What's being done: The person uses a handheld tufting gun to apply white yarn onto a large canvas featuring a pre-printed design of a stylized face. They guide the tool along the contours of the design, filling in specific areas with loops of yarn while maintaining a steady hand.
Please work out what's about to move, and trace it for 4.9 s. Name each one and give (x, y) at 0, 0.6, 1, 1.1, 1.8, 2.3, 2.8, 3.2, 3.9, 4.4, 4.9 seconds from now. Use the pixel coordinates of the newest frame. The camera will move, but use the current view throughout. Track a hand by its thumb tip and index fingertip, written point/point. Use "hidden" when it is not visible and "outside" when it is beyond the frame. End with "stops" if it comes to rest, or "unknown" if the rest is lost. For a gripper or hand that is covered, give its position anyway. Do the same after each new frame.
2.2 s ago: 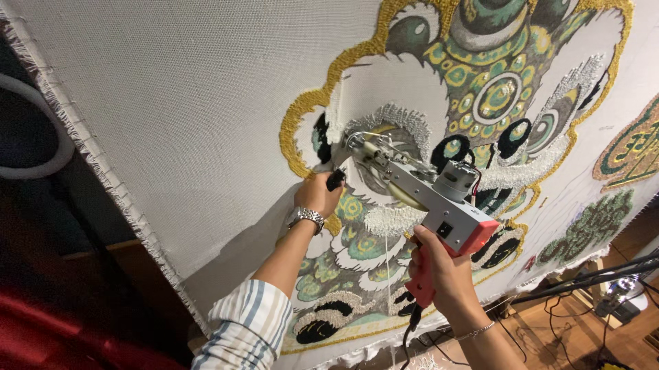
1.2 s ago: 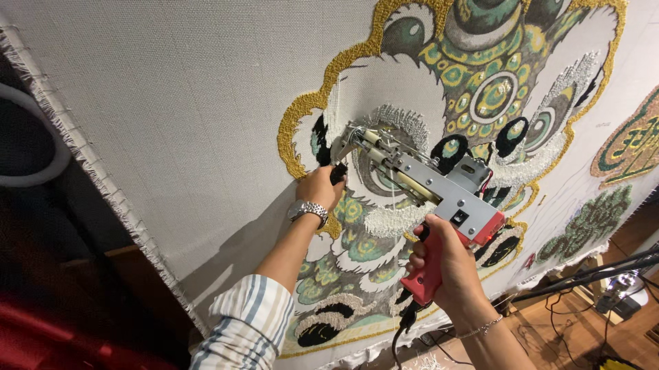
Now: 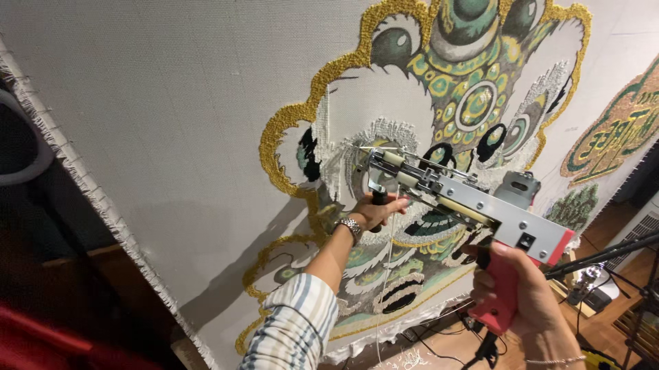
red and silver tufting gun: (480, 208) (507, 233) (474, 254) (472, 256) (450, 262) (441, 259) (427, 252) (405, 249) (405, 246) (404, 242) (405, 234)
white yarn strand: (387, 262) (418, 280) (391, 306) (387, 314) (378, 322) (371, 322) (370, 312) (363, 296) (382, 280) (382, 296) (369, 255)
left hand: (407, 202)/(404, 204) (427, 223)/(424, 220) (401, 246)/(401, 246) (398, 246)/(398, 246) (383, 255)/(383, 252) (376, 255)/(378, 255) (368, 248)/(363, 244) (339, 238)/(331, 250) (334, 232)/(329, 238) (334, 225)/(328, 229) (332, 219)/(326, 221)
right hand: (499, 246)/(467, 252) (532, 281)/(495, 278) (499, 295)/(477, 294) (496, 297)/(474, 295) (468, 302)/(450, 301) (459, 294)/(441, 297) (436, 283)/(429, 286) (409, 281)/(412, 288) (406, 277)/(411, 291) (406, 274)/(412, 290) (406, 267)/(407, 281)

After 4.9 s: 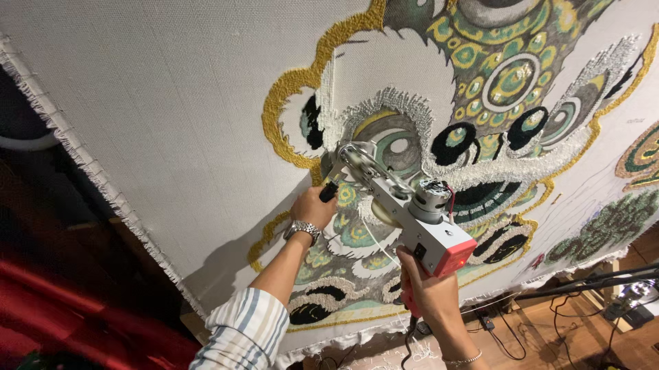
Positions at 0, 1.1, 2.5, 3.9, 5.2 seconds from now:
red and silver tufting gun: (408, 218) (410, 203) (425, 182) (486, 180) (475, 194)
white yarn strand: (371, 236) (391, 241) (382, 218) (408, 245) (404, 288)
left hand: (337, 196)/(331, 198) (335, 178)/(327, 181) (336, 166)/(330, 167) (409, 179)/(404, 167) (398, 219)/(406, 216)
right hand: (401, 251)/(401, 266) (404, 236)/(403, 245) (418, 220)/(408, 228) (493, 236)/(466, 228) (467, 283)/(433, 256)

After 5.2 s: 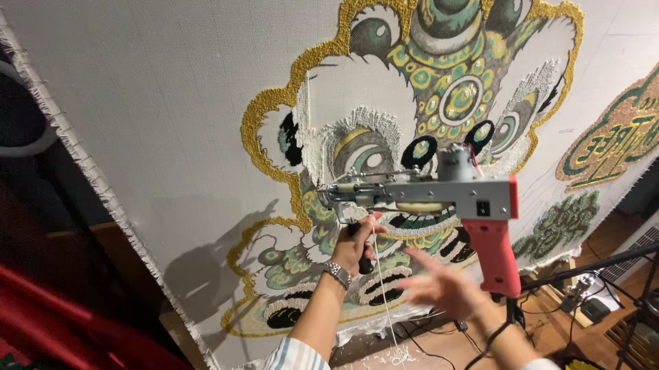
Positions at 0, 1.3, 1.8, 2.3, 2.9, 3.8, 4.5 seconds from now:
red and silver tufting gun: (438, 193) (321, 258) (307, 267) (381, 234) (426, 242) (442, 257) (424, 248)
white yarn strand: (381, 283) (442, 140) (420, 235) (331, 302) (344, 304) (356, 310) (358, 297)
left hand: (372, 219)/(380, 218) (280, 272)/(288, 280) (260, 278)/(264, 285) (316, 244)/(323, 248) (354, 260)/(357, 263) (366, 268)/(366, 272) (358, 242)/(346, 249)
right hand: (434, 271)/(406, 252) outside (419, 172)/(415, 181) (432, 282)/(406, 270) (452, 266)/(437, 275) (463, 281)/(446, 294) (434, 272)/(428, 282)

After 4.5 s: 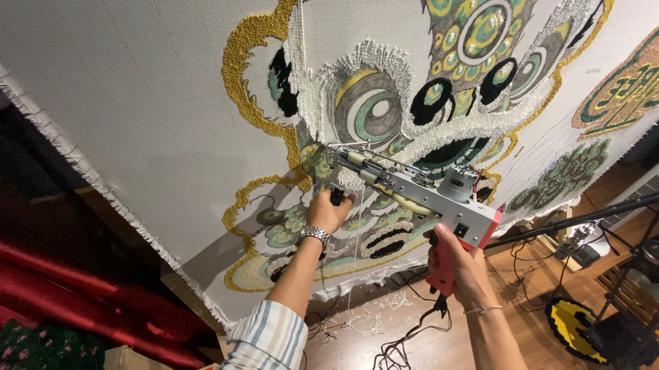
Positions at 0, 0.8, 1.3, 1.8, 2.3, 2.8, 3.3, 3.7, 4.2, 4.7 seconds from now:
red and silver tufting gun: (428, 201) (408, 190) (385, 188) (376, 187) (378, 184) (377, 181) (378, 176) (380, 167) (383, 157) (384, 150)
white yarn strand: (356, 252) (347, 245) (342, 238) (340, 232) (345, 224) (339, 225) (337, 223) (338, 228) (345, 229) (353, 211)
left hand: (356, 196)/(342, 203) (333, 189)/(320, 190) (309, 180)/(298, 188) (295, 177)/(287, 174) (296, 171)/(287, 172) (294, 165)/(285, 167) (294, 160)/(284, 160) (292, 153)/(284, 153) (292, 144)/(283, 142) (291, 137)/(282, 135)
right hand: (439, 228)/(431, 237) (415, 215)/(417, 219) (379, 216)/(387, 218) (370, 218)/(378, 231) (371, 215)/(377, 231) (371, 213)/(374, 225) (370, 208)/(371, 212) (373, 199)/(375, 209) (374, 188)/(378, 199) (375, 182)/(379, 195)

